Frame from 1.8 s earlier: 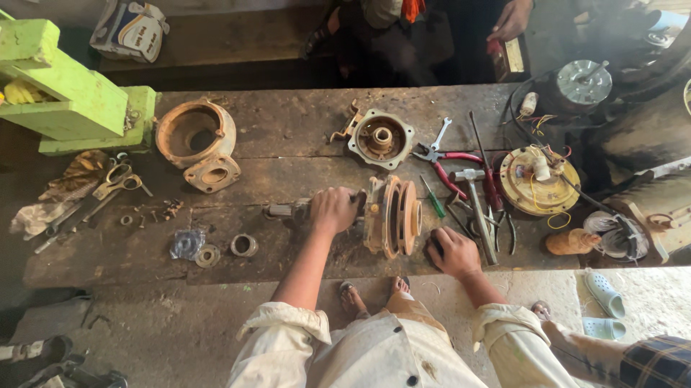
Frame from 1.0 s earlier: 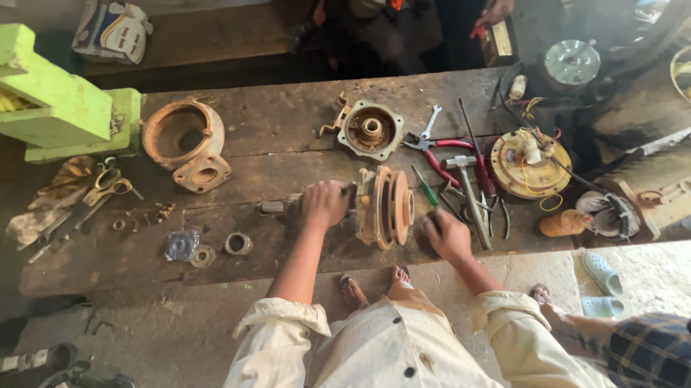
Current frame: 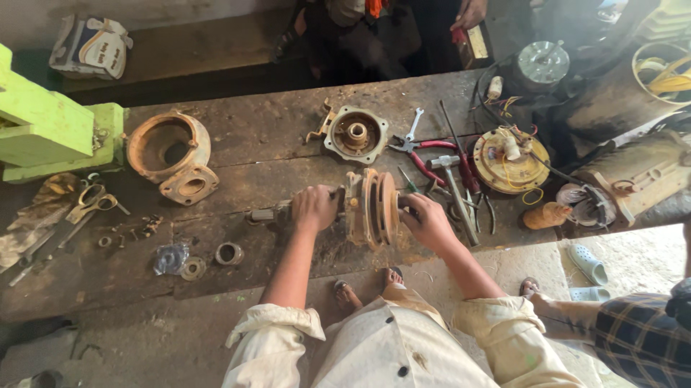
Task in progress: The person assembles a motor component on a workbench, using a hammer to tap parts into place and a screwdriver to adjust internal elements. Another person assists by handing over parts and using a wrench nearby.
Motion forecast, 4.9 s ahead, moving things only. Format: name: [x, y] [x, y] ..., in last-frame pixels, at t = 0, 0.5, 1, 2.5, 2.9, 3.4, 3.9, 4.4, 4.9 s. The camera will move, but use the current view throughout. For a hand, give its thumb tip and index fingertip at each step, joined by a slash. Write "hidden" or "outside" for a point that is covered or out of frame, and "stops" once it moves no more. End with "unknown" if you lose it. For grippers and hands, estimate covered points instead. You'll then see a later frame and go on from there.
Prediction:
left hand: [342, 188]/[333, 194] [344, 188]/[334, 189] [344, 189]/[338, 189] [352, 182]/[341, 181] [344, 188]/[336, 191] [336, 193]/[332, 195] [334, 191]/[330, 197] [334, 206]/[324, 192] [334, 207]/[322, 195]
right hand: [399, 214]/[399, 201] [404, 218]/[407, 197] [405, 218]/[408, 198] [418, 236]/[419, 226] [413, 235]/[414, 225] [411, 234]/[412, 221] stops

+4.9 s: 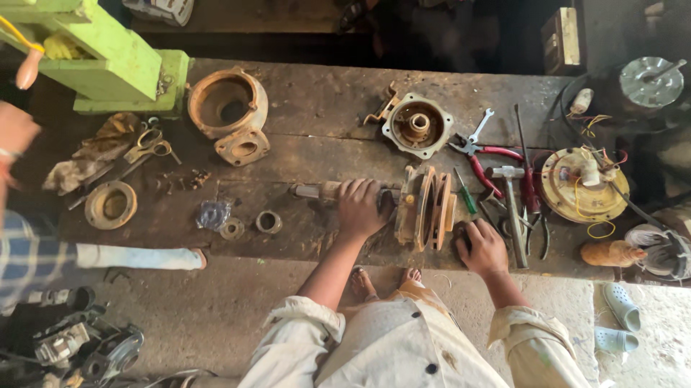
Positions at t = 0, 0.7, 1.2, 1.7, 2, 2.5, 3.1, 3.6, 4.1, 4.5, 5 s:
rusty motor end cover with bracket: [418, 125] [418, 125] [418, 125] [418, 125] [418, 125] [418, 125] [406, 129] [358, 110] stops
long offset ring spanner: hidden hidden hidden hidden hidden hidden hidden hidden [137, 297] [263, 295] [563, 256]
left hand: [388, 197]/[379, 182] [397, 184]/[386, 186] [385, 190]/[382, 185] [387, 188]/[383, 185] [388, 188]/[384, 186] [395, 169]/[387, 173] [422, 154]/[408, 136] [360, 134]/[350, 119] [210, 282]/[189, 274] [284, 270]/[281, 281] [564, 310]/[557, 303]
right hand: [457, 236]/[464, 223] [458, 236]/[464, 223] [458, 236]/[465, 223] [462, 236]/[469, 222] [462, 236]/[469, 224] [462, 236]/[470, 222] [463, 231]/[469, 218] [460, 235]/[466, 223] [457, 240]/[464, 233] [464, 243]/[464, 232] [578, 231]/[533, 232]

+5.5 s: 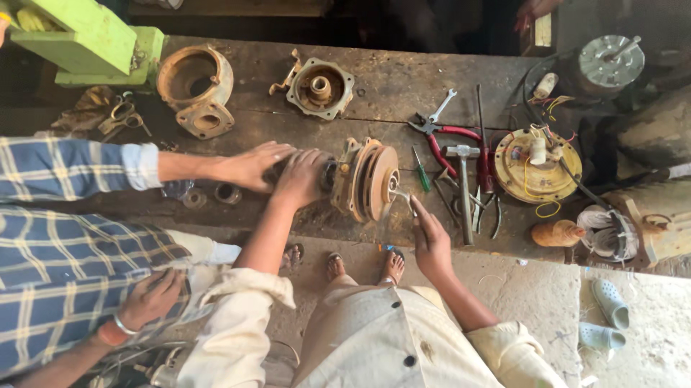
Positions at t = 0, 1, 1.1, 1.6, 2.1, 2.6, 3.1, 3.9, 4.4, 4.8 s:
long offset ring spanner: [421, 221] [402, 233] [404, 232] [488, 278] [422, 244] [405, 234] [390, 256] [355, 247] [365, 248] [383, 210]
right hand: [417, 226]/[417, 199] [397, 231]/[406, 203] [399, 232]/[408, 204] [528, 273]/[504, 268] [418, 258]/[428, 236] [402, 248]/[412, 217] [382, 261]/[404, 227] [326, 322]/[349, 244] [344, 216]/[353, 234] [364, 169]/[369, 198]

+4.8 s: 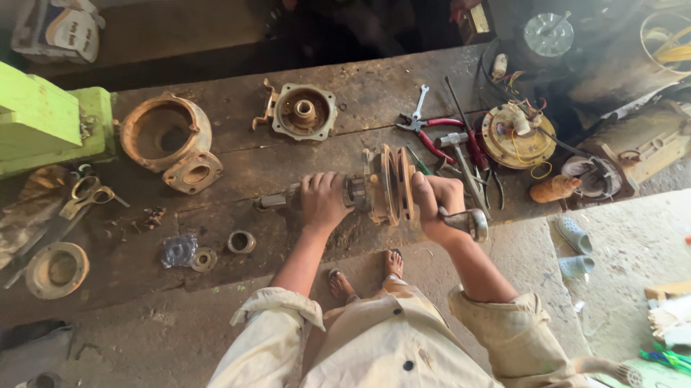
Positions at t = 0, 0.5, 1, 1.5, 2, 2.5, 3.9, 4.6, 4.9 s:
rusty motor end cover with bracket: [303, 112] [303, 112] [303, 112] [303, 112] [303, 112] [303, 112] [258, 117] stops
long offset ring spanner: [443, 210] [451, 235] [478, 230] [515, 217] [501, 221] [440, 172] [432, 187] [429, 184] [433, 188]
left hand: [353, 204]/[343, 176] [352, 206]/[345, 173] [355, 205]/[349, 171] [363, 187]/[358, 167] [349, 185]/[358, 160] [362, 203]/[349, 174] [268, 131]/[261, 124] [350, 176]/[336, 169] [349, 160]/[336, 175]
right hand: [418, 177]/[426, 202] [428, 207]/[432, 223] [456, 215]/[462, 225] [501, 197]/[500, 213] [471, 204]/[471, 216] [443, 182]/[439, 157] [477, 161]/[477, 140] [437, 194]/[438, 174] [436, 198]/[440, 189]

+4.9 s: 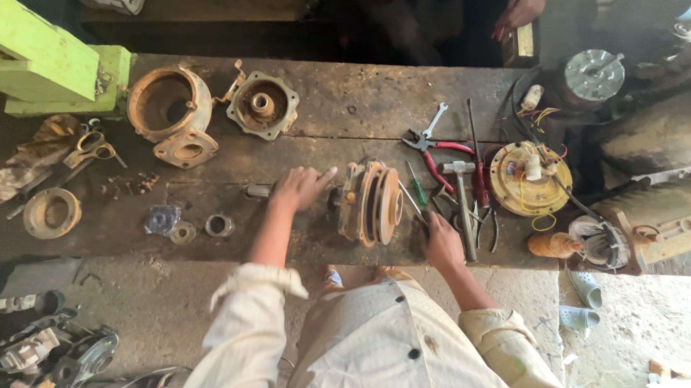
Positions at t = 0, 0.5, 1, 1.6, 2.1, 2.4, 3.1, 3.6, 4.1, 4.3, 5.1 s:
left hand: [335, 170]/[322, 181] [329, 188]/[327, 183] [322, 183]/[326, 175] [327, 188]/[326, 179] [322, 193]/[325, 184] [322, 194]/[324, 183] [322, 194]/[325, 182] [320, 197]/[322, 184] [328, 186]/[322, 186] [331, 173]/[321, 184] [323, 175]/[318, 182]
right hand: [420, 227]/[426, 218] [421, 224]/[427, 209] [422, 219]/[429, 212] [418, 219]/[429, 208] [449, 381]/outside [439, 359]/[418, 362] [480, 277]/[453, 247] [422, 258]/[423, 249] [427, 217]/[432, 202] [432, 221]/[433, 199] [429, 217]/[433, 198]

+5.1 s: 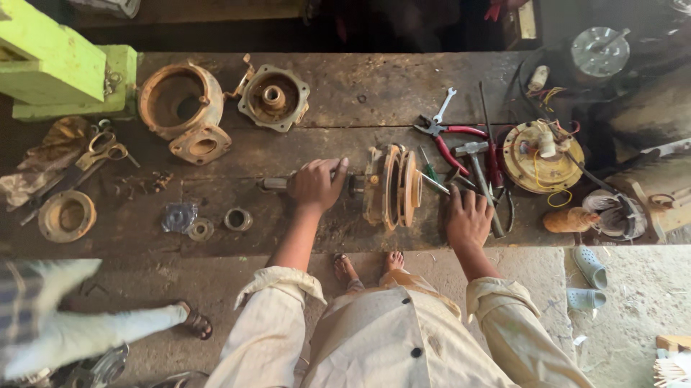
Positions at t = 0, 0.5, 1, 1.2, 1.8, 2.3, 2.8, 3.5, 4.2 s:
long offset ring spanner: [441, 188] [441, 188] [441, 188] [441, 188] [441, 188] [441, 188] [441, 188] [473, 192] [523, 114]
right hand: [449, 198]/[453, 179] [452, 195]/[455, 180] [451, 195]/[456, 182] [452, 195]/[456, 182] [452, 197]/[455, 182] [452, 196]/[455, 181] [455, 204]/[457, 181] [466, 189]/[459, 181] [492, 133]/[473, 119]

